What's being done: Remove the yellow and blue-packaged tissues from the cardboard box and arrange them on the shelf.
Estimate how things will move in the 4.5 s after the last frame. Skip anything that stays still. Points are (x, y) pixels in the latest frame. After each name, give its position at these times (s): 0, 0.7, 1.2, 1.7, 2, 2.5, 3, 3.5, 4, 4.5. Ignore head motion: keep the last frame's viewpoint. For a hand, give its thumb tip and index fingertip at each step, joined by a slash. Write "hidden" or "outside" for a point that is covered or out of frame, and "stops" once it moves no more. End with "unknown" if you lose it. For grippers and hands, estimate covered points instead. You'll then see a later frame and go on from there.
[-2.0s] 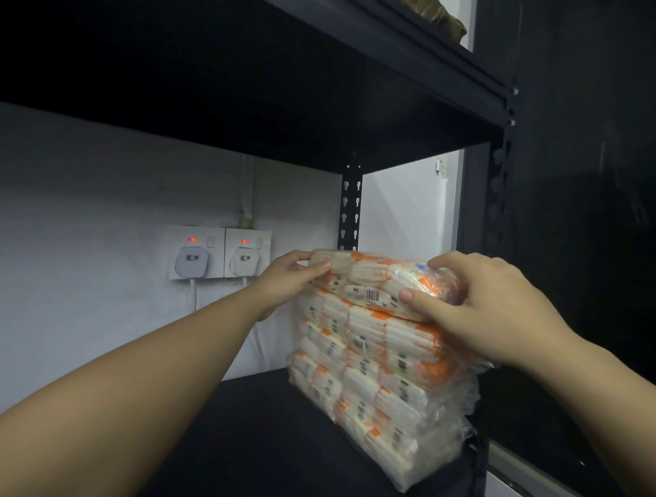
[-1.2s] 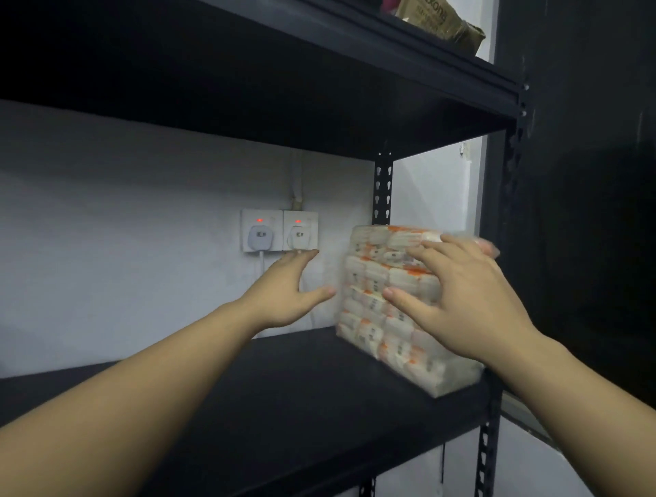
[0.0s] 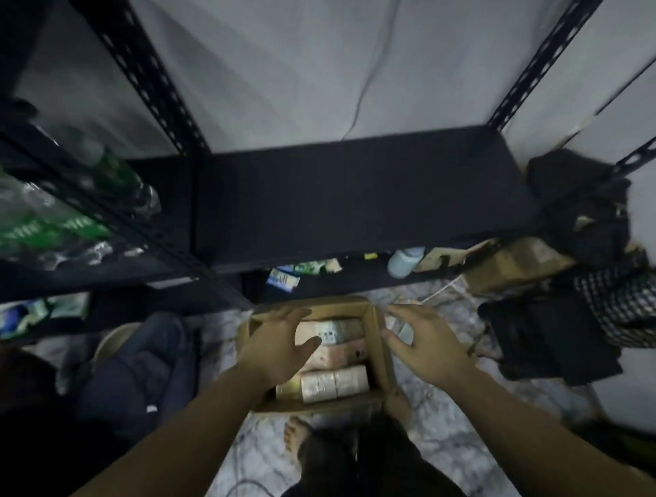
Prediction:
yellow tissue pack: (323, 384) (323, 384) (322, 383) (306, 370) (302, 369) (297, 366) (284, 346) (247, 243) hidden hidden
blue tissue pack: (340, 331) (340, 331) (340, 331) (340, 331) (329, 331) (340, 337) (363, 314) (423, 189) hidden hidden
left hand: (322, 335)/(308, 310) (315, 390)/(302, 373) (313, 395)/(295, 378) (291, 399)/(287, 375) (285, 405)/(279, 374) (284, 403)/(275, 371) (256, 394)/(257, 343) (170, 335)/(157, 230) unknown
right hand: (384, 332)/(386, 312) (343, 372)/(354, 353) (342, 370)/(361, 358) (322, 345)/(330, 352) (318, 327)/(329, 321) (329, 333)/(337, 329) (363, 316)/(361, 310) (464, 175)/(454, 149) unknown

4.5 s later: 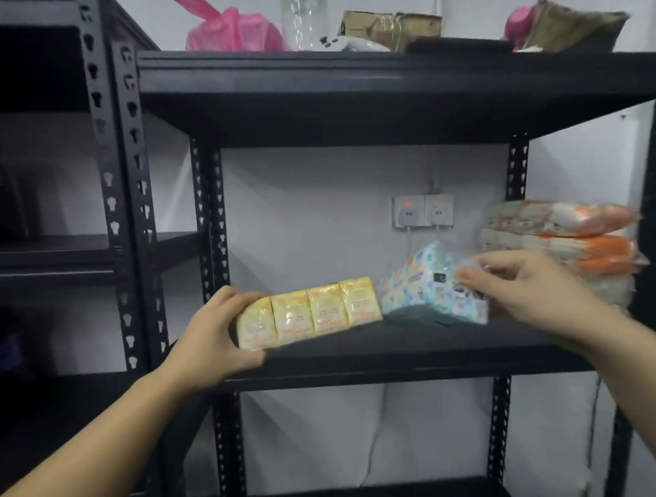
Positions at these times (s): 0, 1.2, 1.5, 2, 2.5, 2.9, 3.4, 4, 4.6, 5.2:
yellow tissue pack: (310, 313) (319, 320) (311, 316) (290, 314) (290, 314) (299, 317) (301, 314) (305, 317) (304, 312) (308, 287)
blue tissue pack: (433, 288) (383, 317) (405, 316) (422, 307) (422, 299) (420, 297) (412, 285) stops
left hand: (265, 353)/(271, 299) (320, 329)/(314, 296) (310, 322)/(306, 293) (382, 308)/(374, 289) (390, 297)/(379, 287) (363, 320)/(354, 289) (366, 315)/(355, 287) (333, 314)/(320, 290) (278, 320)/(270, 296) (301, 322)/(295, 306)
right hand: (459, 270)/(453, 281) (369, 334)/(397, 312) (420, 332)/(428, 308) (456, 314)/(456, 289) (428, 301)/(420, 275) (401, 308)/(394, 279) (397, 295)/(392, 272) (361, 290)/(359, 277) (344, 318)/(345, 281) (314, 266)/(315, 235)

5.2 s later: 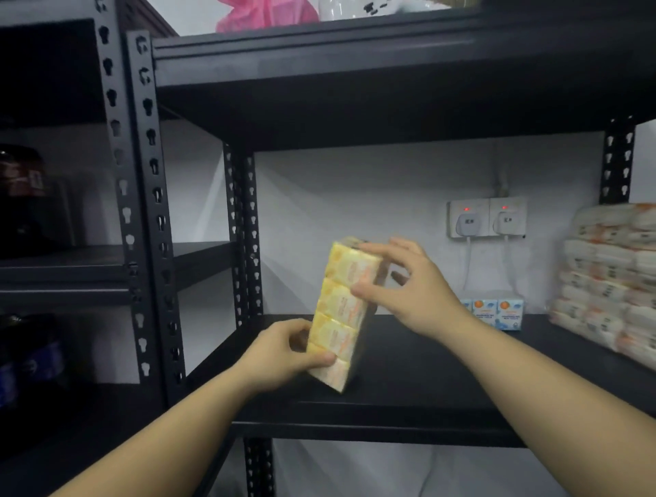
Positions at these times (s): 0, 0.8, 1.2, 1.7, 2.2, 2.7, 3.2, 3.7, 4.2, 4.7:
yellow tissue pack: (345, 313) (320, 317) (339, 348) (338, 343) (355, 345) (354, 318) (362, 352) (374, 334) (370, 312) (378, 306)
blue tissue pack: (486, 312) (486, 312) (486, 312) (486, 312) (486, 312) (486, 312) (486, 312) (486, 312) (470, 310) (468, 307)
left hand: (336, 358)/(329, 335) (296, 277)/(313, 251) (280, 359)/(291, 310) (291, 338)/(286, 325) (304, 328)/(291, 296) (341, 322)/(337, 300) (365, 342)/(372, 321) (386, 338)/(387, 305) (379, 316)/(378, 290) (385, 311)/(385, 286)
right hand: (353, 289)/(355, 250) (335, 374)/(354, 325) (365, 363)/(388, 314) (369, 333)/(390, 314) (326, 332)/(336, 298) (362, 294)/(382, 242) (403, 368)/(412, 348) (423, 339)/(430, 316) (444, 314)/(441, 287) (444, 306)/(439, 286)

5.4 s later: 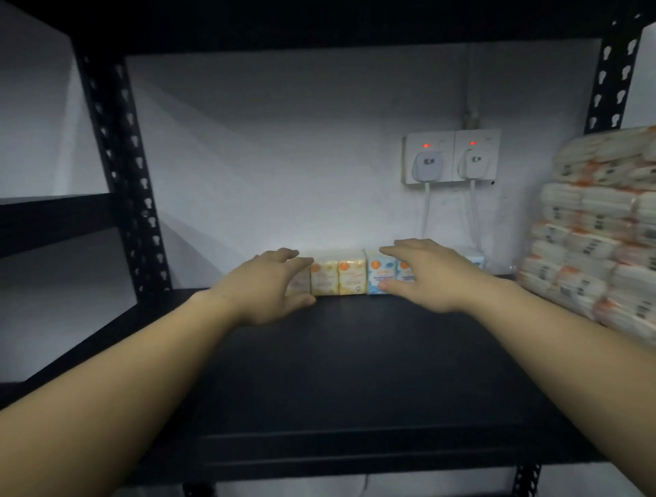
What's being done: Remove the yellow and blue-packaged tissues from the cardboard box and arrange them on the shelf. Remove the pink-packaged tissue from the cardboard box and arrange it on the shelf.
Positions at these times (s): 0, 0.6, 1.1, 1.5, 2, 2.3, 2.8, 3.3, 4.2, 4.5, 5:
pink tissue pack: hidden hidden outside outside outside outside outside outside outside (180, 326) (260, 326)
pink tissue pack: hidden hidden outside outside outside outside outside outside outside (477, 341) (380, 320)
left hand: (315, 295)/(312, 255) outside/(184, 494) outside outside outside outside outside outside outside/(130, 361) (83, 206)/(89, 137) (199, 360)/(176, 256)
right hand: (379, 280)/(381, 243) outside outside outside outside outside outside outside (520, 476)/(465, 489) (654, 31)/(552, 172) (381, 293)/(397, 296)

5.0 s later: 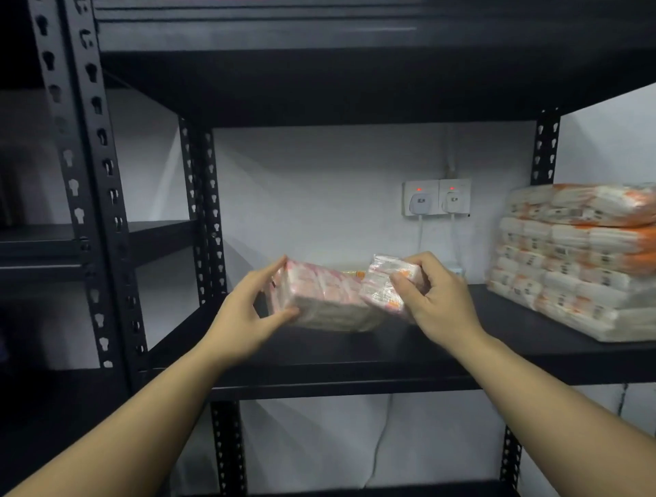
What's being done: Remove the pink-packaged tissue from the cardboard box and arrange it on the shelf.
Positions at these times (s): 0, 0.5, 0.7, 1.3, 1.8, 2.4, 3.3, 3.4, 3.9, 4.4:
pink tissue pack: (326, 297) (316, 311) (317, 310) (302, 310) (302, 310) (321, 309) (316, 309) (318, 310) (315, 316) (317, 316)
pink tissue pack: (395, 287) (402, 313) (401, 315) (409, 317) (438, 314) (441, 313) (432, 289) stops
left hand: (297, 311)/(284, 257) (287, 333)/(274, 289) (296, 323)/(281, 282) (396, 316)/(375, 290) (407, 341)/(405, 294) (352, 306)/(340, 277) (348, 302)/(341, 279) (343, 294)/(341, 281) (293, 299)/(273, 286) (291, 326)/(275, 305)
right hand: (394, 275)/(403, 278) (361, 329)/(375, 301) (364, 322)/(372, 295) (437, 298)/(435, 287) (442, 316)/(449, 283) (407, 322)/(409, 284) (390, 285)/(397, 262) (378, 281)/(381, 270) (356, 306)/(364, 282) (359, 312)/(373, 285)

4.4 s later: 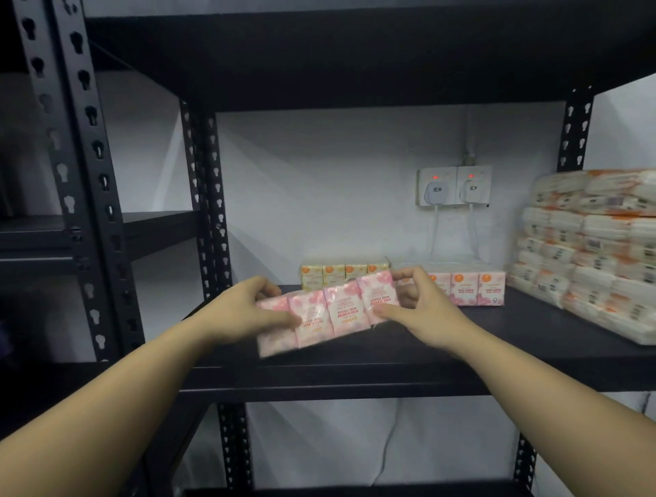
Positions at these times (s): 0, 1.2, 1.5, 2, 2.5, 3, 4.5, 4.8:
pink tissue pack: (328, 313) (307, 282) (329, 313) (335, 318) (297, 327) (306, 318) (351, 283) (351, 283)
left hand: (300, 323)/(283, 300) (283, 230)/(281, 225) (279, 289)/(273, 292) (311, 308)/(298, 301) (322, 324)/(302, 317) (262, 314)/(272, 284) (366, 291)/(362, 261) (368, 291)/(363, 262)
right hand: (374, 308)/(388, 279) (325, 334)/(334, 292) (359, 326)/(366, 287) (363, 310)/(377, 295) (328, 322)/(329, 308) (340, 313)/(337, 290) (419, 285)/(415, 262) (419, 287)/(416, 261)

